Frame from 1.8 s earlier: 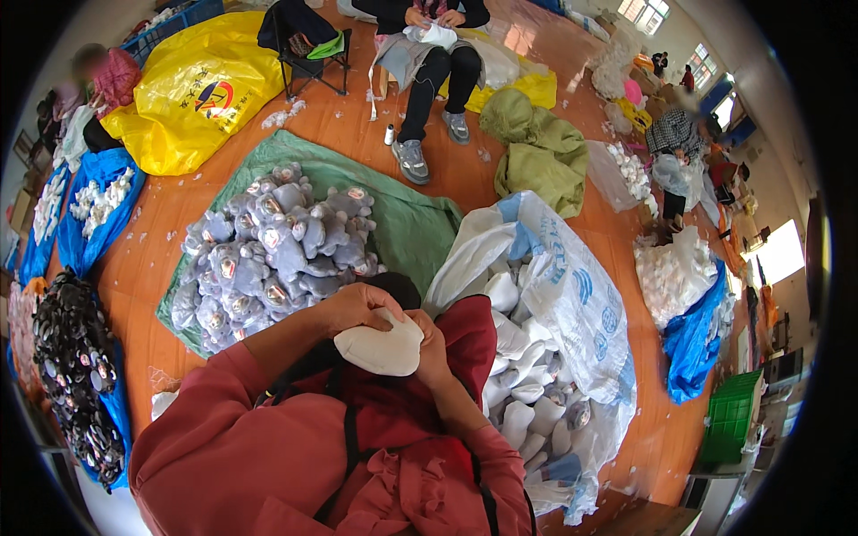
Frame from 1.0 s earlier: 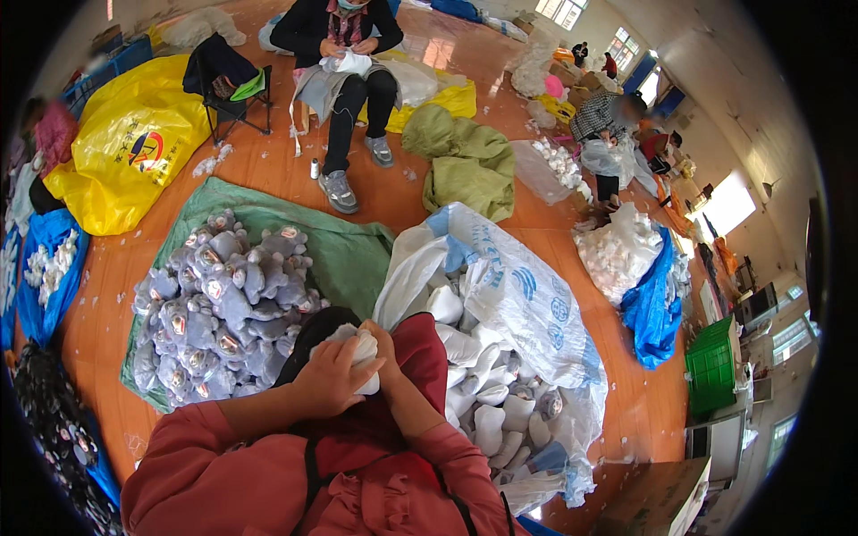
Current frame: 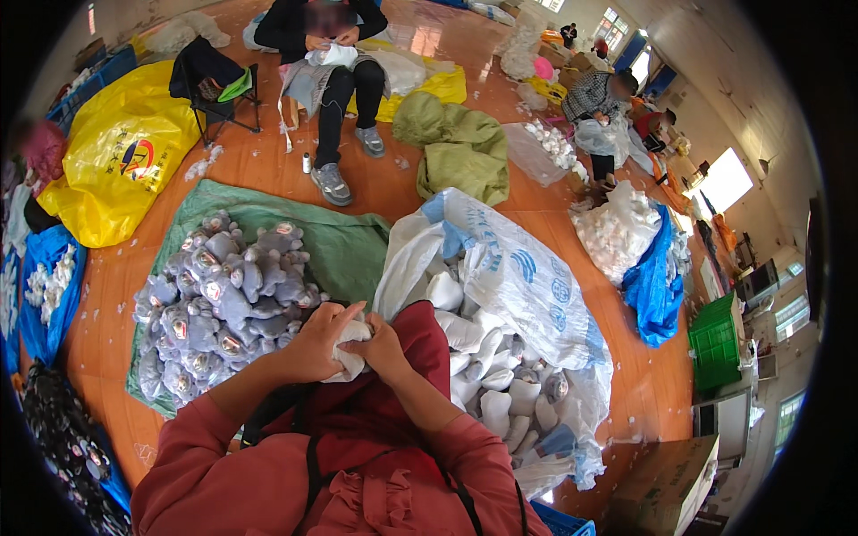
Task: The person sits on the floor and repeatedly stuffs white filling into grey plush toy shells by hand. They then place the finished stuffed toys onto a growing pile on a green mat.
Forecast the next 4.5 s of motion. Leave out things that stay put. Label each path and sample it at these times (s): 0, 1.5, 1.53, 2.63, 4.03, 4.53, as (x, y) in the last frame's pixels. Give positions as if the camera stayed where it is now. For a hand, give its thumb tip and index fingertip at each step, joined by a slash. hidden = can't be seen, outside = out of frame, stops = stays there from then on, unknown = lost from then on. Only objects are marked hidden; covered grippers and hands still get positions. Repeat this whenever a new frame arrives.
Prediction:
grey plush toy shell with white lining: (350, 348) (334, 336) (334, 336) (326, 324) (343, 319) (338, 331)
left hand: (345, 361)/(358, 305) (335, 345)/(324, 315) (334, 344)/(322, 314) (315, 324)/(316, 304) (347, 349)/(356, 334) (317, 327)/(322, 312)
right hand: (340, 346)/(351, 325) (339, 331)/(347, 327) (340, 330)/(348, 327) (322, 345)/(348, 313) (345, 317)/(365, 296) (339, 354)/(372, 315)

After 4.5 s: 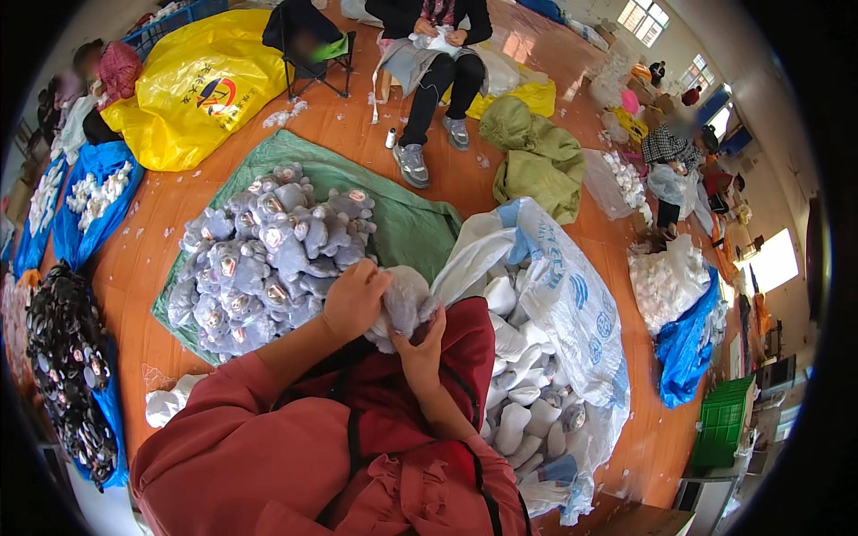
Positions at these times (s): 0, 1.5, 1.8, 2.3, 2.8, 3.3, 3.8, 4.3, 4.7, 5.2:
grey plush toy shell with white lining: (399, 306) (369, 334) (366, 327) (375, 341) (378, 340) (400, 349) (401, 352) (396, 348) (399, 312) (411, 336)
left hand: (380, 297)/(391, 283) (363, 321)/(369, 307) (357, 310)/(353, 294) (372, 331)/(376, 328) (378, 331)/(389, 334) (386, 342)/(407, 355) (390, 347)/(403, 360) (370, 324)/(394, 309) (384, 301)/(384, 283) (393, 314)/(396, 291)
right hand: (393, 329)/(434, 299) (377, 355)/(385, 362) (369, 363)/(377, 366) (401, 343)/(398, 330) (398, 345)/(400, 333) (454, 348)/(458, 338) (442, 334)/(436, 325) (443, 332)/(442, 327) (465, 317)/(476, 292) (429, 337)/(432, 309)

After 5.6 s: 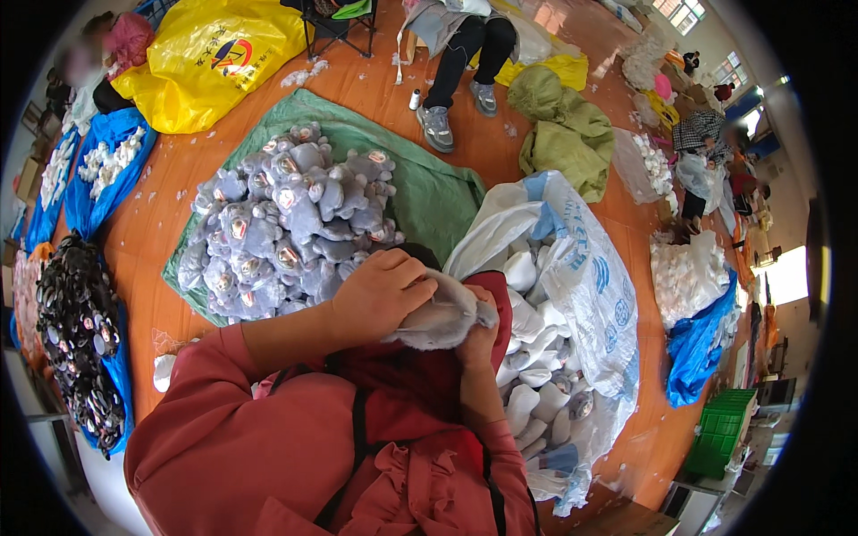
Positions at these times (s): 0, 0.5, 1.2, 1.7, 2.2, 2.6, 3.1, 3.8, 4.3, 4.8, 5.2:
grey plush toy shell with white lining: (437, 312) (441, 314) (439, 311) (434, 318) (430, 326) (428, 334) (437, 324) (446, 324) (444, 326) (447, 285) (427, 269)
left hand: (416, 299)/(434, 286) (421, 313)/(432, 301) (424, 302)/(433, 292) (417, 304)/(433, 292) (418, 307)/(435, 283) (418, 315)/(433, 306) (422, 324)/(432, 309) (429, 322)/(435, 311) (429, 332)/(447, 315) (419, 275)/(416, 266) (414, 265)/(394, 261)
right hand: (460, 302)/(460, 290) (459, 306)/(461, 292) (460, 310)/(463, 297) (450, 314)/(454, 304) (443, 319)/(451, 305) (439, 324)/(442, 307) (450, 320)/(448, 310) (454, 314)/(457, 308) (455, 313)/(454, 309) (480, 315)/(493, 300) (433, 308)/(431, 292)

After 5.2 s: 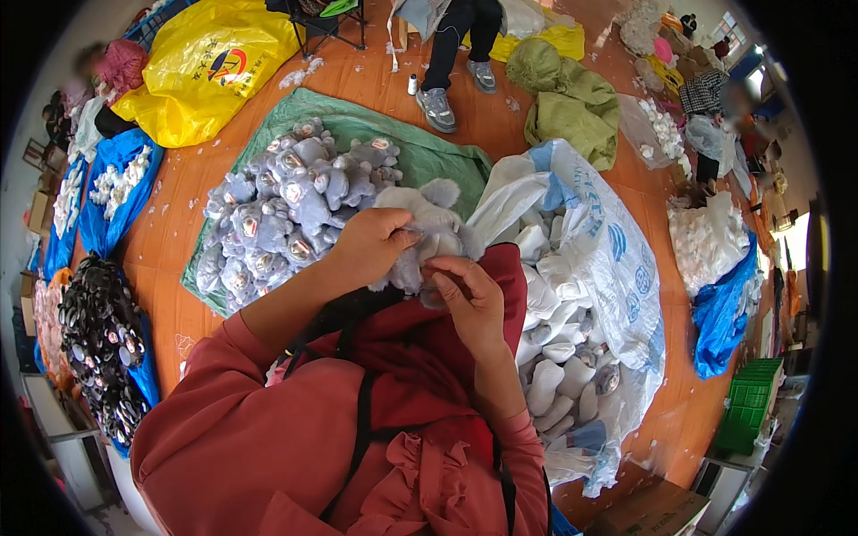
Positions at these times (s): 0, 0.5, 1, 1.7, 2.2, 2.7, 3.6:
grey plush toy shell with white lining: (426, 241) (421, 248) (417, 252) (427, 250) (431, 252) (429, 252) (449, 276)
left hand: (414, 238)/(394, 237) (414, 247)/(404, 252) (425, 269)/(418, 271) (426, 289)/(442, 233) (413, 274)/(437, 234) (413, 272)/(437, 235) (416, 291)/(422, 274)
right hand: (436, 279)/(432, 263) (432, 271)/(430, 253) (434, 272)/(430, 270) (467, 269)/(475, 260) (477, 264)/(483, 260) (474, 272)/(484, 261) (446, 298)/(469, 241)

